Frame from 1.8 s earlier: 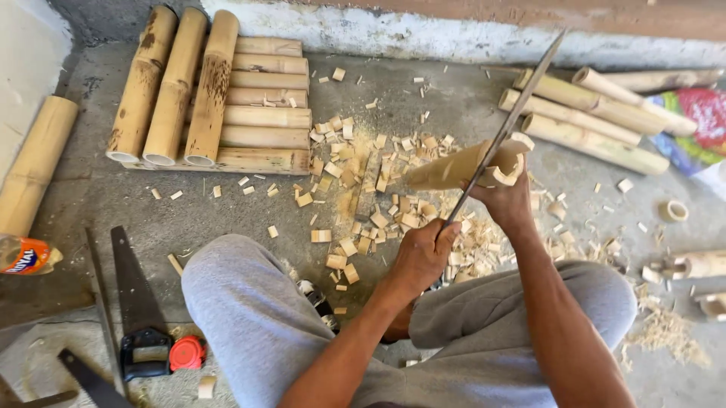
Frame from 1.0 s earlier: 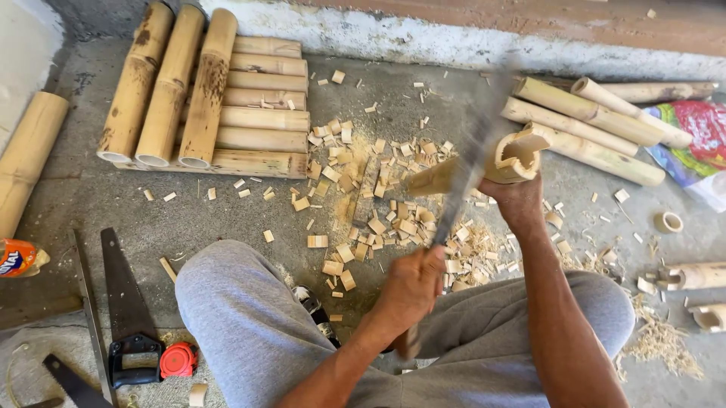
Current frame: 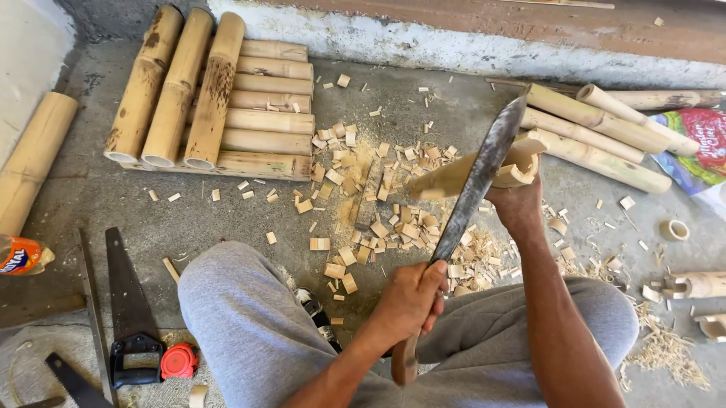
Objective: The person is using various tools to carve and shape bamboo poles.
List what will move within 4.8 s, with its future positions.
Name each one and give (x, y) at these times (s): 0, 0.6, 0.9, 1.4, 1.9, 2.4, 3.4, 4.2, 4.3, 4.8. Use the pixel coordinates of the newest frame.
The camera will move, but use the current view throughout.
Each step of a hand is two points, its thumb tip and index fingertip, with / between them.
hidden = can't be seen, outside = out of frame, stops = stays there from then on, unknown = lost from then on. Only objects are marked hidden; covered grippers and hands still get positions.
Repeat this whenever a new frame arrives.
machete with wooden handle: (463, 210) (343, 212) (315, 226) (319, 241) (293, 257) (306, 258) (388, 221) (434, 203) (444, 201) (466, 202)
bamboo tube with notched ends: (471, 173) (484, 164) (494, 162) (501, 157) (459, 162) (447, 244) (474, 203) (473, 201) (474, 200) (480, 200)
left hand: (442, 266)/(445, 295) (362, 243)/(367, 255) (336, 240)/(342, 246) (335, 248)/(340, 254) (312, 264)/(316, 269) (326, 273)/(329, 277) (383, 259)/(375, 284) (423, 227)/(416, 247) (429, 226)/(423, 251) (444, 231)/(435, 252)
right hand: (466, 178)/(495, 151) (483, 164)/(511, 147) (482, 170)/(499, 156) (455, 174)/(483, 162) (464, 139)/(459, 142) (445, 220)/(416, 223) (521, 207)/(558, 177) (527, 201)/(563, 190) (529, 199)/(563, 191) (534, 198)/(572, 192)

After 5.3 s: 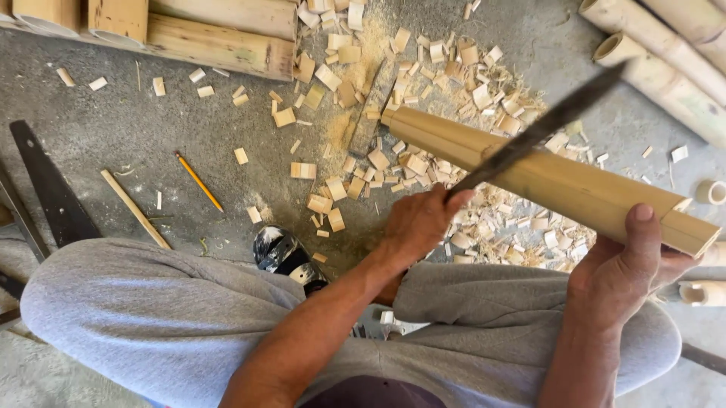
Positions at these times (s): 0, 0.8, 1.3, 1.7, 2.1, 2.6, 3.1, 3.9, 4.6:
machete with wooden handle: (505, 159) (524, 178) (498, 163) (490, 159) (462, 146) (485, 154) (418, 139) (388, 147) (387, 158)
bamboo tube with notched ends: (544, 179) (552, 181) (546, 181) (548, 182) (549, 181) (545, 179) (541, 165) (542, 169) (523, 170)
left hand: (466, 199)/(443, 214) (472, 210)/(449, 228) (463, 204)/(441, 223) (457, 196)/(436, 216) (431, 181)/(418, 205) (441, 186)/(426, 205) (400, 174)/(386, 192) (376, 179)/(368, 202) (370, 193)/(360, 211)
right hand: (649, 218)/(698, 212) (659, 218)/(710, 217) (661, 223)/(681, 196) (656, 225)/(682, 196) (667, 227)/(686, 197) (668, 228)/(685, 196) (679, 221)/(694, 190) (678, 214)/(684, 187) (642, 209)/(658, 196)

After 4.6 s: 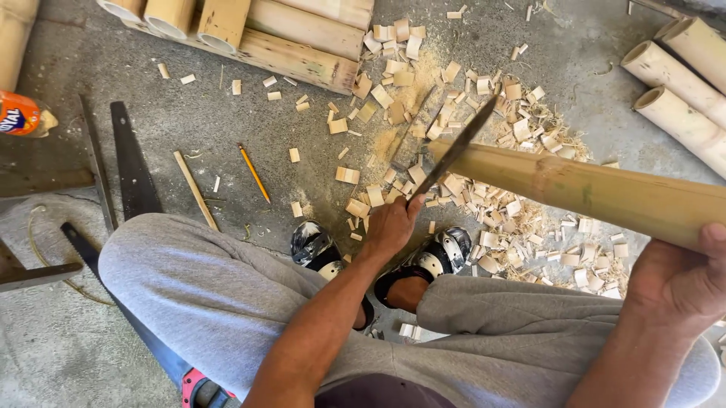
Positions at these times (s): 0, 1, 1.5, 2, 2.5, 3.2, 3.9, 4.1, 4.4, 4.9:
machete with wooden handle: (440, 168) (397, 181) (535, 179) (519, 161) (493, 157) (471, 155) (409, 147) (405, 151) (405, 156) (485, 185)
bamboo tube with notched ends: (576, 187) (561, 151) (557, 156) (561, 157) (568, 161) (568, 153) (585, 153) (587, 154) (588, 170) (545, 207)
left hand: (420, 197)/(406, 214) (392, 208)/(385, 229) (489, 222)/(468, 236) (480, 203)/(461, 221) (463, 201)/(448, 218) (444, 192)/(432, 219) (399, 178)/(400, 203) (396, 182)/(399, 219) (393, 189)/(398, 225) (450, 229)/(441, 256)
right hand: (697, 233)/(715, 223) (662, 165)/(682, 131) (625, 189)/(672, 155) (628, 187)/(683, 160) (638, 187)/(695, 164) (647, 185)/(695, 165) (714, 170)/outside (696, 168)/outside (716, 185)/outside (673, 239)/(720, 227)

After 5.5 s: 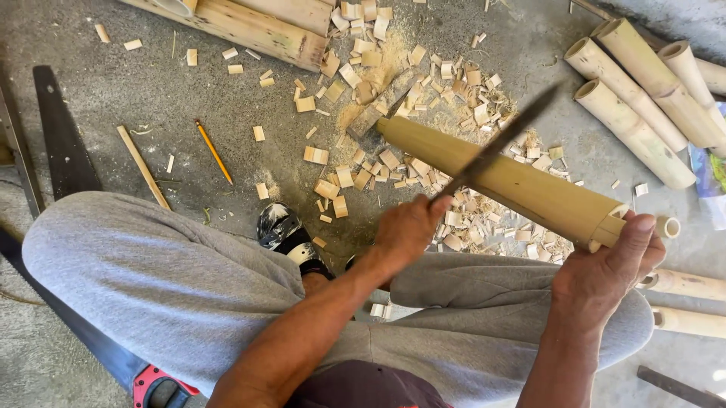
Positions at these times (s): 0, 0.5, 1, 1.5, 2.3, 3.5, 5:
machete with wooden handle: (476, 164) (503, 179) (512, 179) (490, 165) (563, 212) (471, 164) (355, 135)
bamboo tube with notched ends: (501, 179) (503, 178) (503, 177) (508, 179) (505, 182) (513, 184) (477, 201)
left hand: (452, 205)/(433, 226) (470, 214)/(449, 232) (472, 216)/(454, 236) (457, 204)/(441, 224) (498, 249)/(470, 261) (451, 205)/(435, 224) (358, 164)/(341, 180)
right hand: (648, 230)/(641, 225) (660, 231)/(649, 221) (653, 234)/(646, 225) (658, 236)/(649, 222) (649, 239)/(637, 230) (651, 245)/(640, 231) (548, 290)/(537, 274)

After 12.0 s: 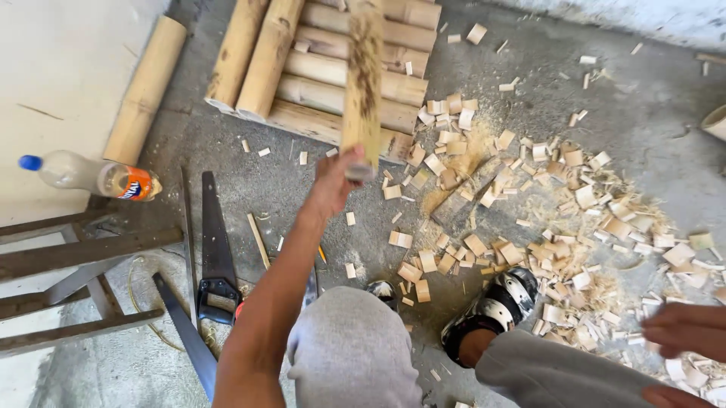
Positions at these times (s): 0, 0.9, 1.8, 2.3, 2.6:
bamboo tube with dark speckles: (363, 77) (637, 195) (485, 190) (491, 187) (507, 213)
thin bamboo stick: (259, 241) (259, 241) (259, 241) (252, 269) (278, 210)
left hand: (361, 149)/(364, 152) (428, 244)/(394, 161) (268, 324)/(270, 326) (280, 300)/(276, 304) (293, 275)/(288, 277)
right hand: (641, 375)/(639, 324) (666, 272)/outside (515, 237)/(534, 205) (524, 234)/(547, 202) (495, 219)/(511, 193)

